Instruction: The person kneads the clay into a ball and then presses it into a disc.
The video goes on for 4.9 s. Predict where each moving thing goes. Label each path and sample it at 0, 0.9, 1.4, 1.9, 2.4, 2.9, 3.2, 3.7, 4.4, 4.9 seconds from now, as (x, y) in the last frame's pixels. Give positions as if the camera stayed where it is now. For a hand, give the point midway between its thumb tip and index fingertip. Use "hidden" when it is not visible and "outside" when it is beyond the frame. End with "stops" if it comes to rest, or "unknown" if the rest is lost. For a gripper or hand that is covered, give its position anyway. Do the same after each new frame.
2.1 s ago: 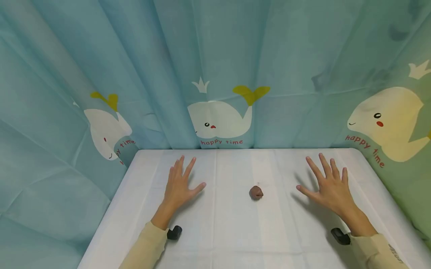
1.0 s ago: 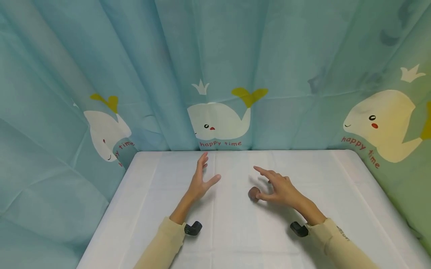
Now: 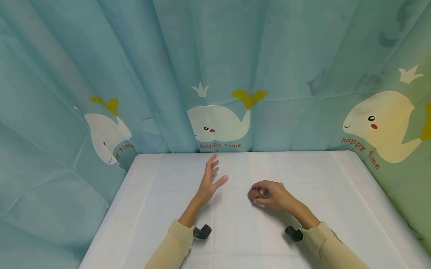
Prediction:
brown lump of clay: (254, 195) (240, 186) (246, 187) (249, 189) (257, 193) (254, 192) (259, 191) (254, 191) stops
left hand: (221, 165) (238, 157) (240, 158) (242, 158) (251, 164) (246, 157) (252, 164) (246, 155) (246, 157) (248, 159)
right hand: (253, 195) (240, 189) (246, 173) (252, 160) (265, 156) (260, 159) (267, 154) (261, 161) (256, 155) (261, 152)

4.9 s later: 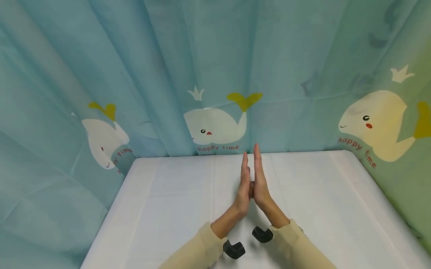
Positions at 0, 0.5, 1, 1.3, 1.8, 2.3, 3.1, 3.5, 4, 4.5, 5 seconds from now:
left hand: (244, 160) (238, 150) (246, 160) (240, 157) (243, 160) (242, 156) (241, 153) (245, 160) (240, 152) (240, 151) (244, 158)
right hand: (257, 153) (251, 158) (261, 151) (256, 158) (255, 156) (255, 162) (255, 160) (262, 148) (252, 160) (256, 157) (261, 146)

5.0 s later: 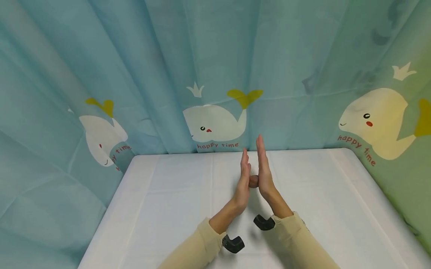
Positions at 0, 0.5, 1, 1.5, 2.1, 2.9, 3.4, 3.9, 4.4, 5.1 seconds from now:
brown lump of clay: (253, 182) (248, 185) (251, 182) (256, 182) (249, 184) (251, 185) (244, 185) (251, 185) stops
left hand: (244, 156) (239, 149) (242, 151) (247, 157) (241, 155) (243, 156) (236, 146) (241, 152) (246, 156) (245, 154)
right hand: (261, 144) (252, 158) (257, 153) (261, 146) (254, 152) (257, 151) (250, 161) (258, 154) (260, 150) (260, 148)

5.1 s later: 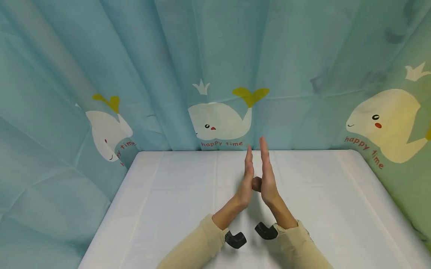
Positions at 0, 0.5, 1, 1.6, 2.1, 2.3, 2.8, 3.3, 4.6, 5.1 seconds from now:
left hand: (250, 153) (243, 147) (245, 147) (254, 156) (253, 155) (251, 152) (249, 153) (243, 146) (246, 147) (249, 151)
right hand: (265, 148) (258, 158) (266, 155) (269, 149) (263, 151) (267, 148) (260, 157) (258, 160) (262, 161) (266, 151)

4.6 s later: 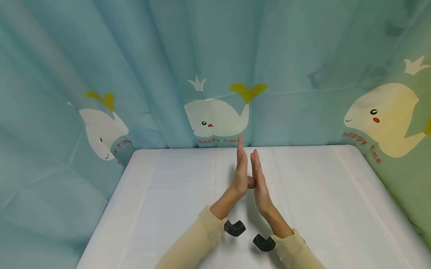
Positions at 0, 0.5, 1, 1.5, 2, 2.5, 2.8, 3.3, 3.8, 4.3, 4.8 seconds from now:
brown lump of clay: (251, 182) (256, 180) (256, 183) (255, 185) (255, 186) (257, 180) (253, 182) (256, 181) (254, 184) (247, 181) (260, 183)
left hand: (243, 145) (246, 148) (250, 153) (250, 148) (248, 144) (250, 151) (244, 145) (249, 152) (249, 151) (241, 139) (253, 153)
right hand: (260, 158) (264, 148) (263, 148) (262, 153) (262, 159) (266, 143) (264, 153) (269, 143) (266, 145) (259, 156) (273, 143)

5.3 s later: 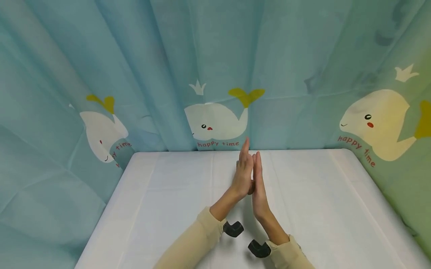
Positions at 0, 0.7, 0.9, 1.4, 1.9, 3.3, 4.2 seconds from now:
left hand: (249, 147) (250, 151) (251, 154) (248, 147) (250, 158) (246, 152) (243, 148)
right hand: (259, 162) (263, 163) (265, 158) (261, 163) (269, 150) (262, 154) (254, 159)

